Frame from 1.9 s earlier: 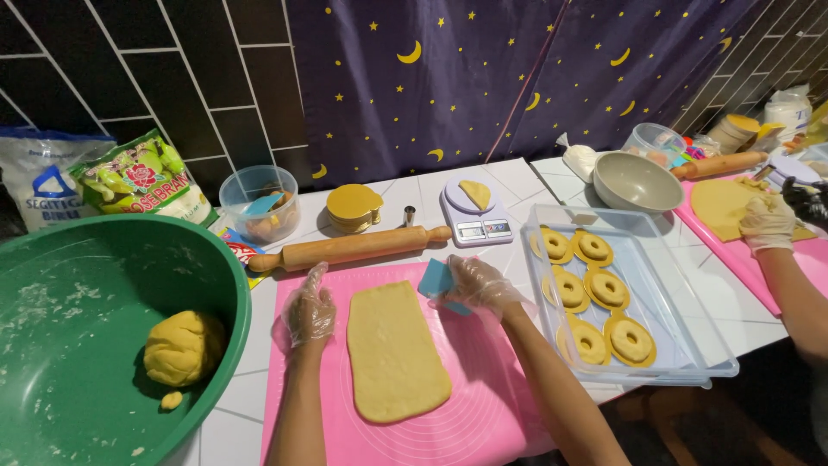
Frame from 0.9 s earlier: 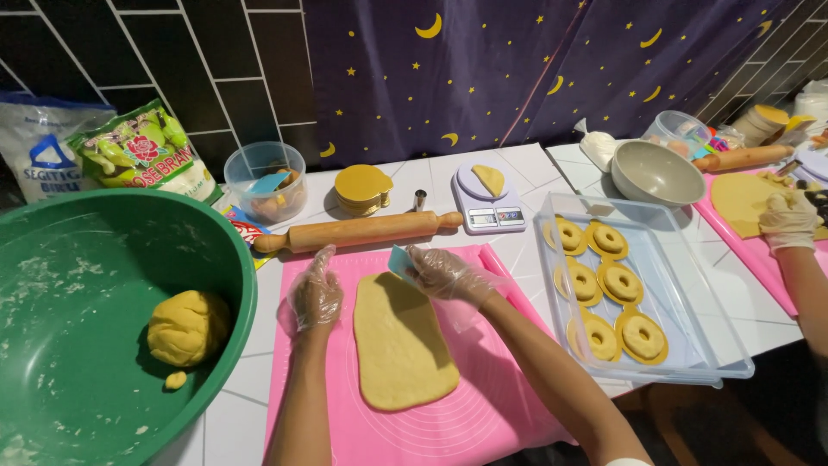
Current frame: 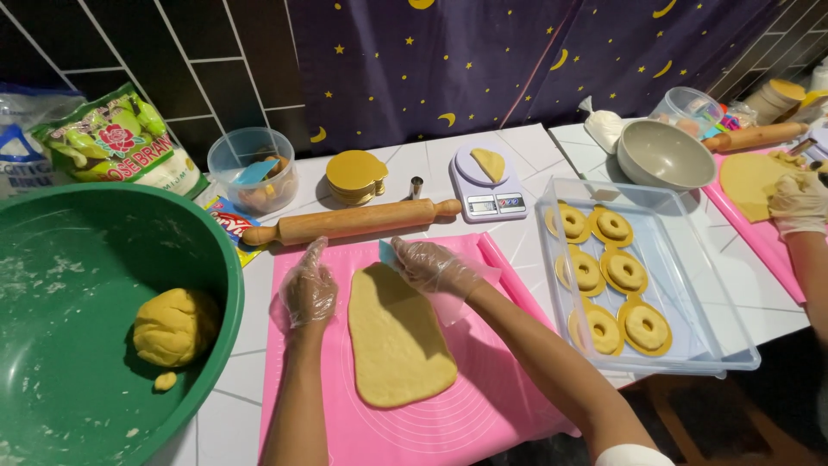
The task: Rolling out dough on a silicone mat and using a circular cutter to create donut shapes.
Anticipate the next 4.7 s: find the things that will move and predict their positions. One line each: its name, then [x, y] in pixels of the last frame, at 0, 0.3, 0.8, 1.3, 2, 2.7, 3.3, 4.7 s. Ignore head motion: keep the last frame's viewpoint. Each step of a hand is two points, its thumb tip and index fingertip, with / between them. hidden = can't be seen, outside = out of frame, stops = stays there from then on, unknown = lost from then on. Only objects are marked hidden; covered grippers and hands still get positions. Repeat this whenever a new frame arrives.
blue plastic dough scraper: [391, 255] [400, 262] [401, 265] [415, 274] [411, 273] [405, 267] [464, 301] [484, 302]
small dough corner offcut: hidden hidden hidden hidden hidden hidden [407, 271] [490, 164]
right hand: [423, 261]/[407, 249] [429, 258]/[406, 255] [412, 273]/[408, 262] [428, 286]/[423, 263] [431, 291]/[420, 266] [410, 280]/[415, 261] [443, 280]/[457, 253] [494, 147]/[501, 140]

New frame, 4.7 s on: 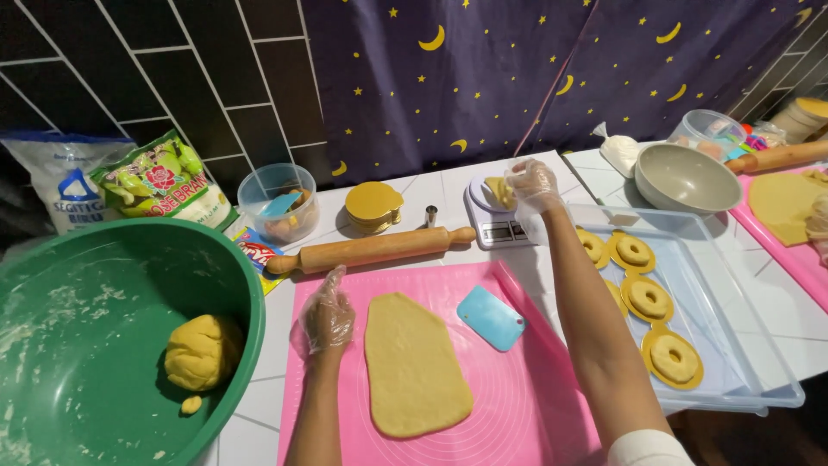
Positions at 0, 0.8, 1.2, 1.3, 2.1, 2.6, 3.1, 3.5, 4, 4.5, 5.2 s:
rolled dough sheet: [414, 366] [414, 366] [414, 369] [414, 369] [416, 388] [416, 393] [420, 395] [422, 394] [403, 334] [315, 327] [199, 348]
left hand: [338, 298]/[342, 271] [340, 301]/[345, 273] [351, 297]/[353, 286] [352, 297]/[352, 286] [348, 296]/[350, 283] [352, 298]/[353, 289] [396, 385]/[388, 362] [392, 401]/[393, 386] [372, 360]/[378, 347] [260, 364]/[265, 341] [114, 404]/[110, 361]
right hand: [508, 176]/[515, 169] [418, 295]/[418, 287] [404, 315]/[405, 312] [402, 314]/[400, 313] [409, 343]/[406, 337] [429, 351]/[427, 335] [439, 376]/[433, 359] [449, 375]/[434, 361] [444, 332]/[429, 324] [347, 308]/[329, 305] [207, 322]/[199, 316]

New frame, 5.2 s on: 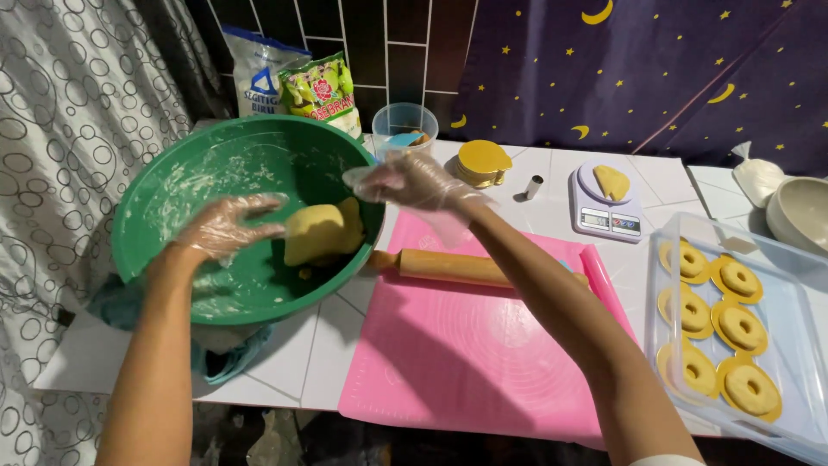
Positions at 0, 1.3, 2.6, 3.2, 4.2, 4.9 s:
wooden rolling pin: [474, 271] [485, 275] [487, 201] stops
pink silicone baking mat: [485, 330] [485, 330] [507, 327] [504, 326] [486, 312] [499, 305]
left hand: [287, 236]/[284, 208] [451, 294]/[442, 262] [441, 220]/[421, 216] [424, 223]/[407, 218] [384, 214]/[380, 203] [399, 202]/[387, 200]
right hand: [363, 197]/[357, 192] [545, 303]/[559, 282] [613, 241]/[610, 247] [615, 240]/[613, 248] [608, 231]/[597, 229] [620, 217]/[634, 210]

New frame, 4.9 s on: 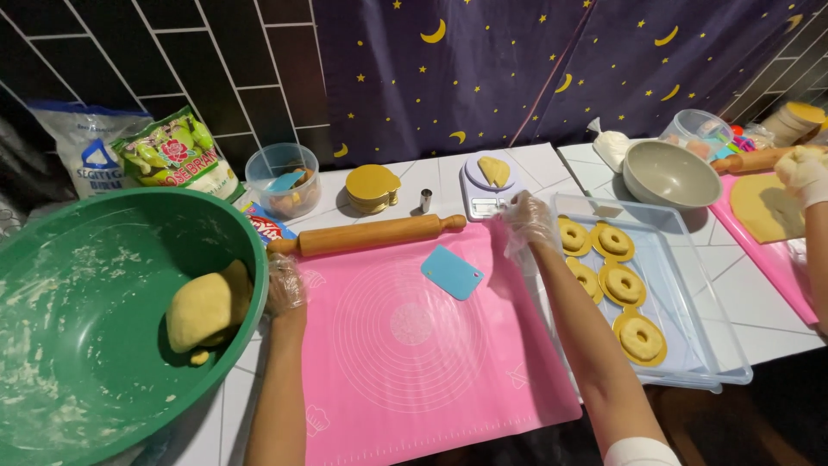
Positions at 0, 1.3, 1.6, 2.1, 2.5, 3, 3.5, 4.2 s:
small dough portion: [494, 171] [494, 171] [494, 171] [494, 171] [489, 186] [478, 179] [407, 220] [359, 261]
white digital kitchen scale: [492, 189] [488, 182] [489, 181] [487, 209] stops
left hand: [286, 249]/[272, 250] [280, 250]/[274, 255] [280, 251]/[274, 254] [285, 252]/[277, 255] [283, 254]/[275, 254] [287, 252]/[280, 256] [328, 250]/[322, 242] [334, 243]/[369, 269]
right hand: [498, 213]/[510, 203] [477, 197]/[516, 173] [475, 186]/[520, 175] [470, 226]/[521, 196] [495, 229]/[490, 197] [485, 175]/[475, 169] [411, 226]/[417, 215] [397, 236]/[397, 236]

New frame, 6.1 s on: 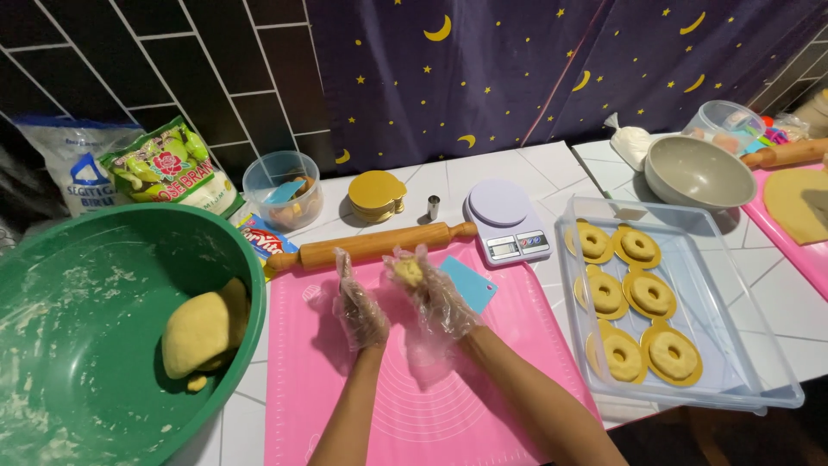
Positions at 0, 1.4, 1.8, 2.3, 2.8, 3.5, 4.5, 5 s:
small dough portion: [409, 272] [395, 291] [420, 294] [383, 293] [385, 288] [372, 302] [426, 299] [371, 300]
left hand: [340, 289]/[355, 269] [328, 288]/[348, 255] [365, 288]/[368, 267] [362, 267]/[367, 259] [377, 268]/[384, 254] [347, 266]/[368, 292] [391, 283]/[353, 249] [345, 264]/[362, 273]
right hand: [420, 246]/[401, 254] [415, 292]/[388, 276] [429, 250]/[416, 272] [401, 273]/[388, 254] [437, 270]/[408, 230] [407, 281]/[378, 251] [432, 252]/[420, 288] [429, 256]/[398, 243]

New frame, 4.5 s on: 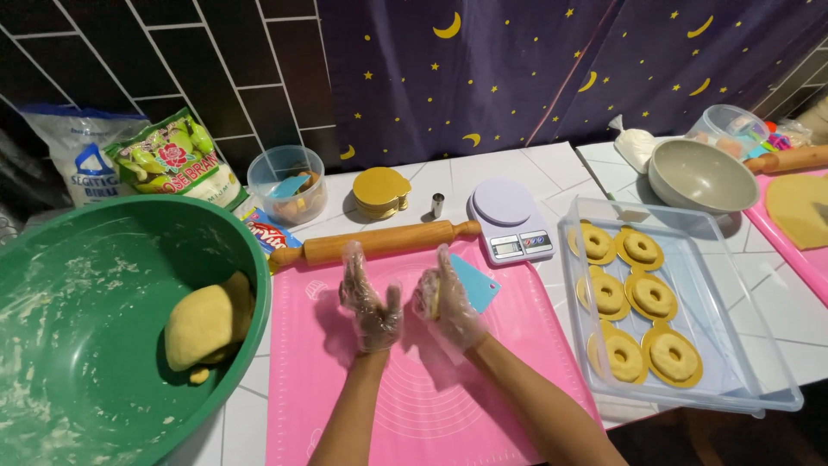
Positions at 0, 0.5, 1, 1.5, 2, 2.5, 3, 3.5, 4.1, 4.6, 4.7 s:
small dough portion: [432, 300] [375, 300] [417, 295] [433, 297] [375, 299] [437, 289] [419, 268] [440, 289] [415, 280] [383, 293] [381, 294]
round gold cardboard base: [380, 184] [380, 184] [380, 184] [380, 184] [380, 184] [380, 184] [383, 188] [367, 180] [379, 290] [384, 308] [388, 309]
left hand: [397, 284]/[359, 248] [350, 264]/[366, 272] [411, 283]/[406, 252] [387, 280]/[389, 251] [360, 265]/[374, 275] [423, 264]/[421, 236] [379, 197]/[350, 204] [363, 187]/[356, 191] [371, 282]/[385, 279] [347, 284]/[377, 278] [348, 287]/[382, 287]
right hand: [438, 253]/[426, 289] [435, 258]/[404, 243] [436, 251]/[406, 259] [436, 249]/[426, 297] [441, 261]/[415, 283] [448, 246]/[418, 263] [434, 251]/[417, 252] [452, 240]/[429, 271] [411, 294]/[400, 260] [388, 297]/[387, 285] [383, 306]/[383, 291]

